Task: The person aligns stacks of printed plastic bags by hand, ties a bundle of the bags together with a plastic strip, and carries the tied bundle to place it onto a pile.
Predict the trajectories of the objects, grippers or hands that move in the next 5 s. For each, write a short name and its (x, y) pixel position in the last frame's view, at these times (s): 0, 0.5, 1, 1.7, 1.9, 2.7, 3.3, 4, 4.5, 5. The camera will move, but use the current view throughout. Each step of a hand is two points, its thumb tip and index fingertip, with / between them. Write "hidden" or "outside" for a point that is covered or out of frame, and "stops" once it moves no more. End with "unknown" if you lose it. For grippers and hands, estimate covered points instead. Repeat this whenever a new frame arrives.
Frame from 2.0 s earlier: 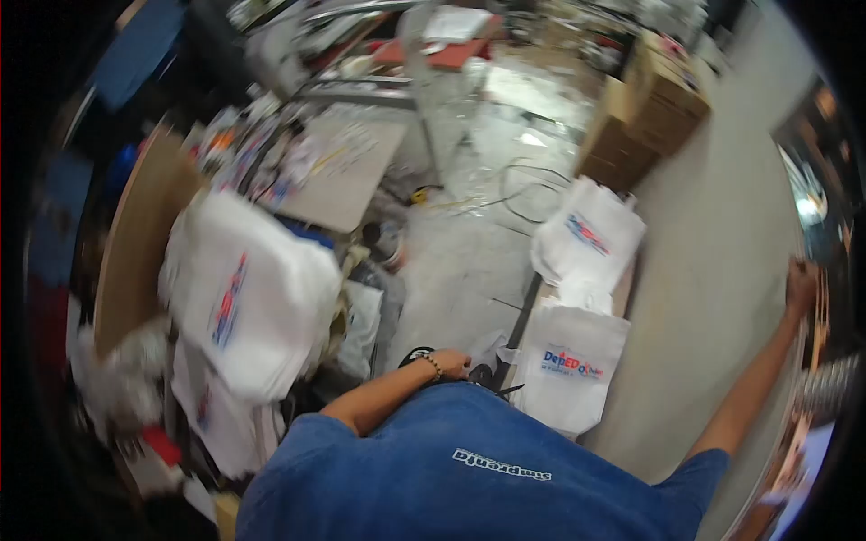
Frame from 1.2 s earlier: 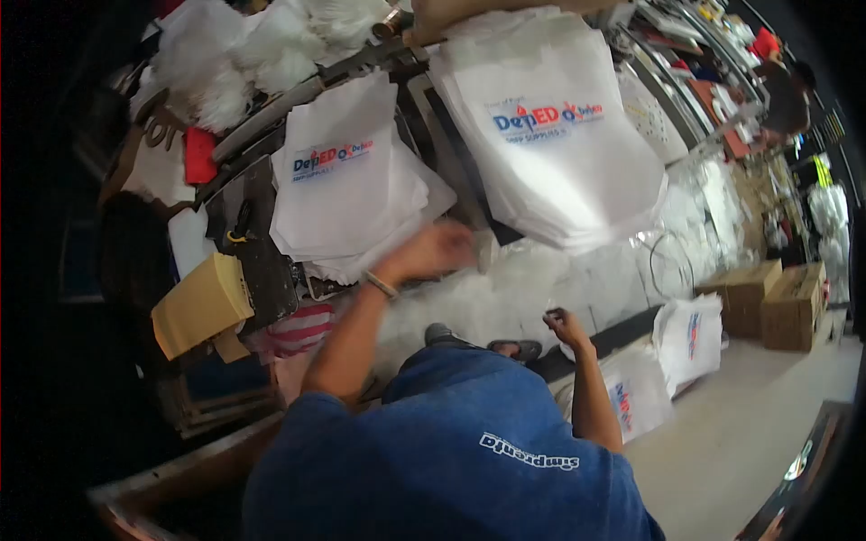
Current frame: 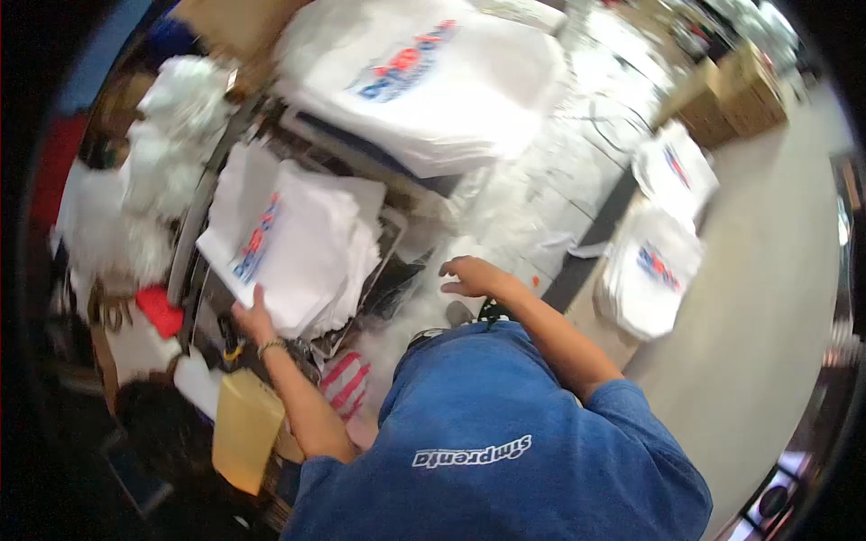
stack of white printed bags: (277, 241) (276, 259) (270, 245) (224, 279) (236, 266) (269, 247) (232, 285) (240, 241) (267, 239) (266, 245)
left hand: (259, 279)/(245, 292) (259, 315)/(258, 319) (273, 284)/(270, 290) (260, 317)/(265, 303) (266, 320)/(269, 310) (256, 301)/(254, 301) (250, 319)/(245, 313) (251, 258)/(251, 254) (249, 273)/(256, 264) (229, 279)/(240, 272)
right hand: (444, 290)/(442, 274) (350, 223)/(358, 199) (314, 224)/(320, 186) (253, 339)/(219, 300) (272, 297)/(252, 252) (297, 266)/(286, 230) (282, 322)/(249, 294) (284, 290)/(268, 259) (305, 234)/(329, 229) (323, 229)/(319, 236)

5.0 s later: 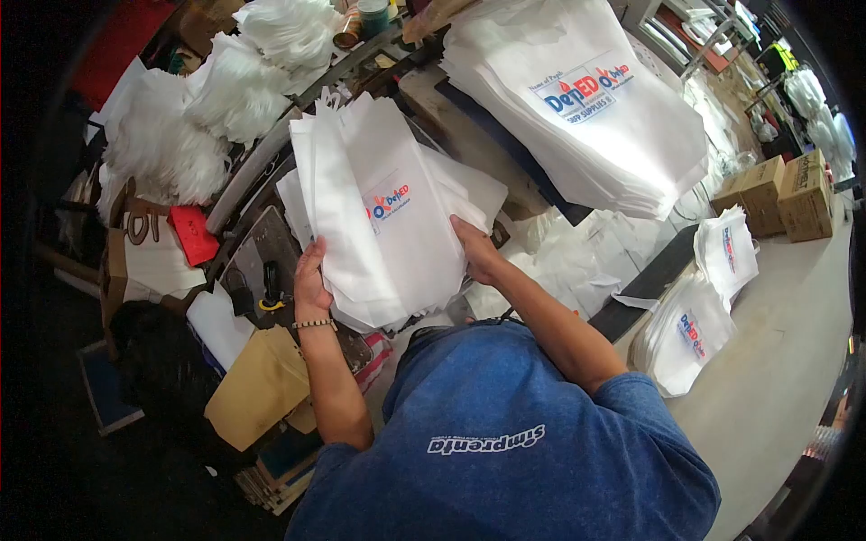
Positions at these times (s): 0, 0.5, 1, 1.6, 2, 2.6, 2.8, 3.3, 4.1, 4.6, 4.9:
stack of white printed bags: (376, 210) (402, 206) (411, 217) (375, 216) (370, 211) (374, 212) (370, 214) (358, 217) (350, 218) (350, 218) (364, 219)
left hand: (320, 234)/(332, 229) (361, 226)/(363, 218) (386, 220)/(382, 215) (350, 224)/(348, 216) (424, 208)/(402, 213) (368, 220)/(361, 217) (368, 216)/(360, 215) (355, 233)/(358, 218) (372, 238)/(377, 214) (325, 233)/(335, 213) (414, 233)/(395, 223)
right hand: (450, 216)/(436, 220) (444, 218)/(445, 202) (450, 229)/(439, 210) (443, 231)/(432, 211) (434, 237)/(429, 210) (432, 239)/(426, 217) (422, 239)/(419, 224) (421, 224)/(419, 217) (425, 237)/(422, 236) (427, 236)/(423, 234) (432, 225)/(422, 224)

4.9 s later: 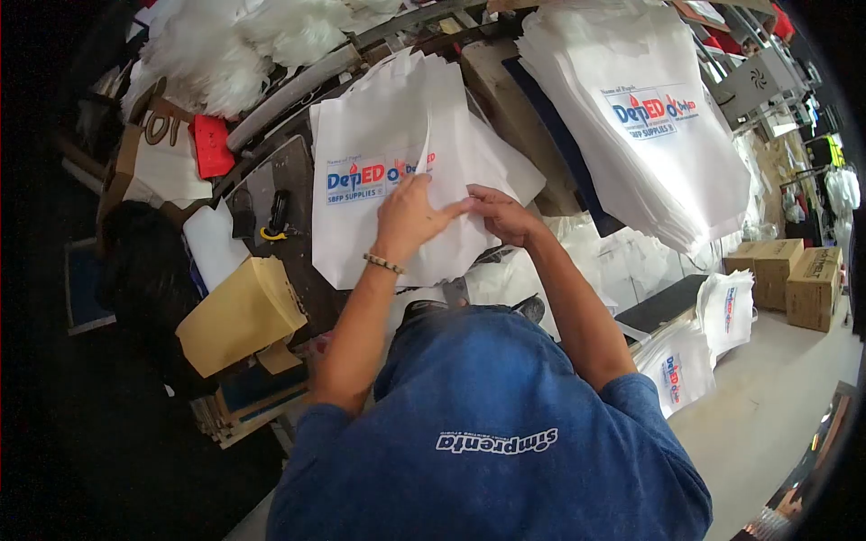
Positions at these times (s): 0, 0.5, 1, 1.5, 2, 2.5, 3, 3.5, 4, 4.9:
stack of white printed bags: (399, 169) (394, 169) (397, 171) (402, 176) (386, 168) (393, 169) (402, 175) (405, 170) (395, 172) (382, 175)
left hand: (449, 197)/(431, 181) (392, 153)/(399, 137) (401, 182)/(404, 159) (425, 199)/(413, 195) (400, 157)/(396, 158) (398, 175)/(386, 173) (441, 193)/(427, 189) (411, 192)/(394, 194) (433, 194)/(420, 192) (355, 165)/(340, 148)
right hand: (467, 194)/(455, 190) (456, 205)/(451, 210) (461, 222)/(459, 179) (461, 223)/(461, 184) (451, 209)/(450, 187) (463, 207)/(471, 175) (451, 214)/(445, 193) (451, 209)/(450, 186) (437, 222)/(436, 192) (452, 204)/(464, 208)

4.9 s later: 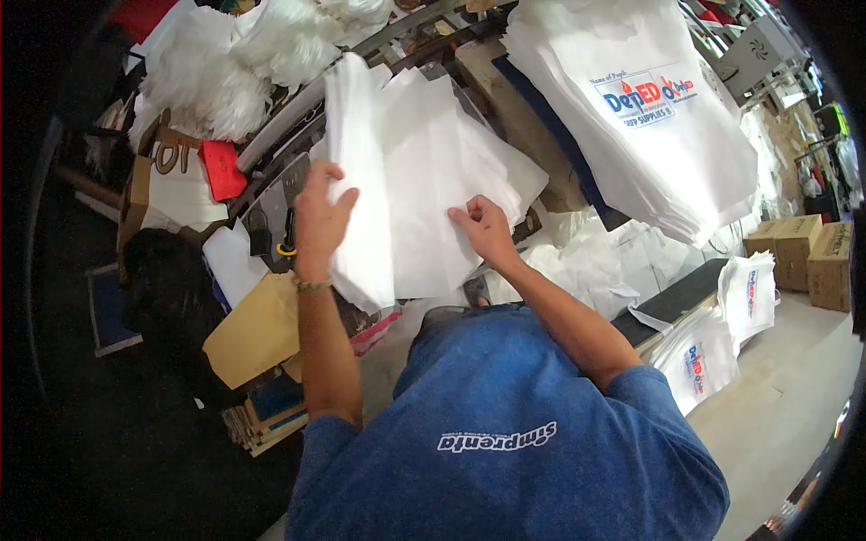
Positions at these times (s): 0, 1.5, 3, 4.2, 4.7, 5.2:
stack of white printed bags: (379, 189) (386, 190) (400, 187) (395, 191) stops
left hand: (351, 183)/(334, 170) (346, 194)/(345, 183) (413, 189)/(406, 198) (405, 195)/(394, 200) (411, 196)/(404, 190) (405, 187)/(400, 190)
right hand: (452, 211)/(465, 213) (459, 198)/(456, 201) (452, 198)/(455, 180) (438, 201)/(433, 203) (428, 206)/(438, 207) (432, 206)/(444, 211)

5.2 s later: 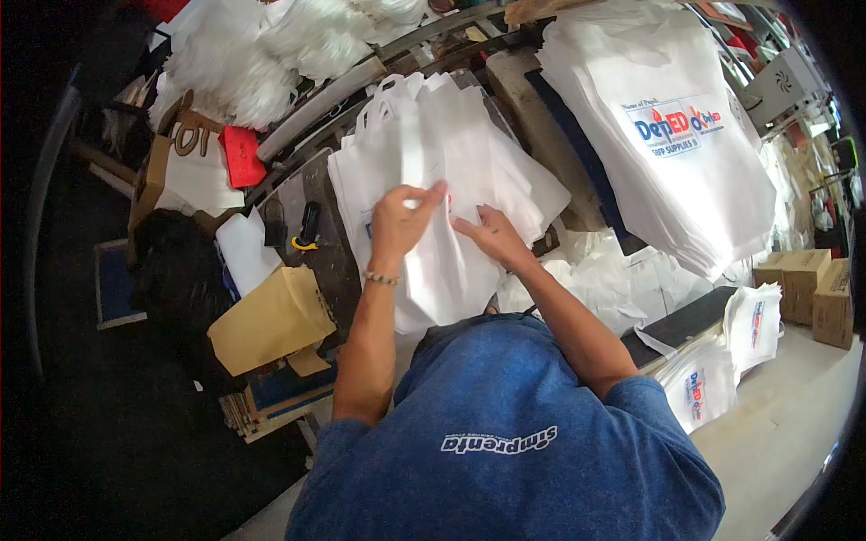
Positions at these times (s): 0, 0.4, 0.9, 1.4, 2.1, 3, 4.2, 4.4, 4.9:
stack of white printed bags: (419, 200) (412, 203) (416, 202) (416, 202) (330, 215) (741, 386) (759, 459) (762, 446) (729, 408)
left hand: (432, 195)/(425, 198) (424, 189)/(418, 193) (377, 178)/(371, 152) (413, 193)/(403, 190) (309, 201)/(297, 171) unknown
right hand: (456, 217)/(467, 222) (461, 214)/(467, 221) (472, 224)/(473, 199) (462, 217)/(474, 203) (427, 249)/(428, 227) (707, 374)/(703, 299) (727, 500)/(733, 482) (735, 480)/(733, 480) (713, 434)/(719, 435)

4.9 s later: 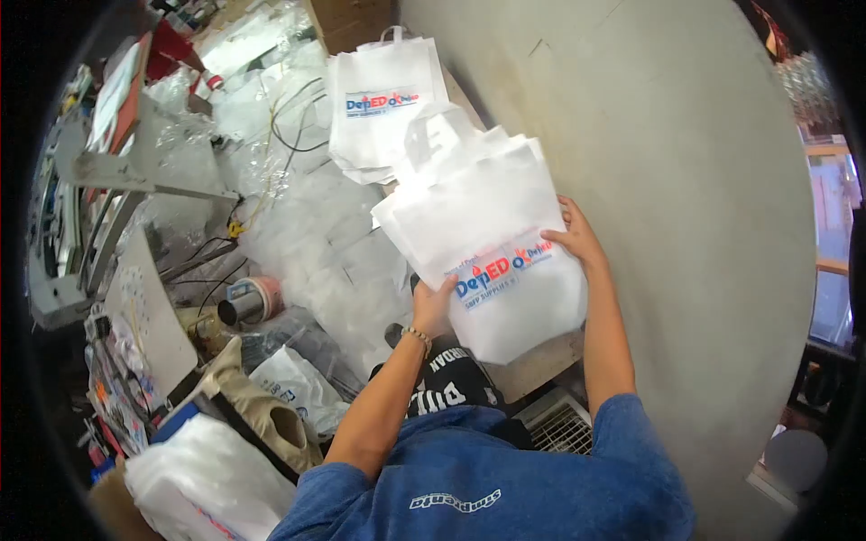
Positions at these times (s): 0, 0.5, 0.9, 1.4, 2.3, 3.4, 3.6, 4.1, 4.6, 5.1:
stack of white printed bags: (490, 250) (476, 223) (445, 190) (405, 129) stops
stack of white printed bags: (386, 105) (386, 105) (386, 105) (381, 98) (383, 100) (378, 102) (372, 94) (381, 103) (375, 95) (375, 94)
left hand: (456, 273)/(444, 261) (425, 244)/(417, 257) (352, 179)/(341, 179) (348, 140)/(338, 145) (360, 149)/(354, 152) (347, 139)/(341, 139) (343, 119)/(340, 124) (352, 138)/(342, 137) (360, 112)/(351, 113) (361, 111)/(353, 115)
right hand: (544, 230)/(551, 196) (524, 218)/(537, 192) (481, 153)/(486, 137) (352, 154)/(354, 138) (398, 99)/(390, 87) (392, 114)/(391, 104) (366, 119)/(374, 97) (386, 110)/(393, 113) (375, 134)/(383, 116) (373, 119)/(384, 122)

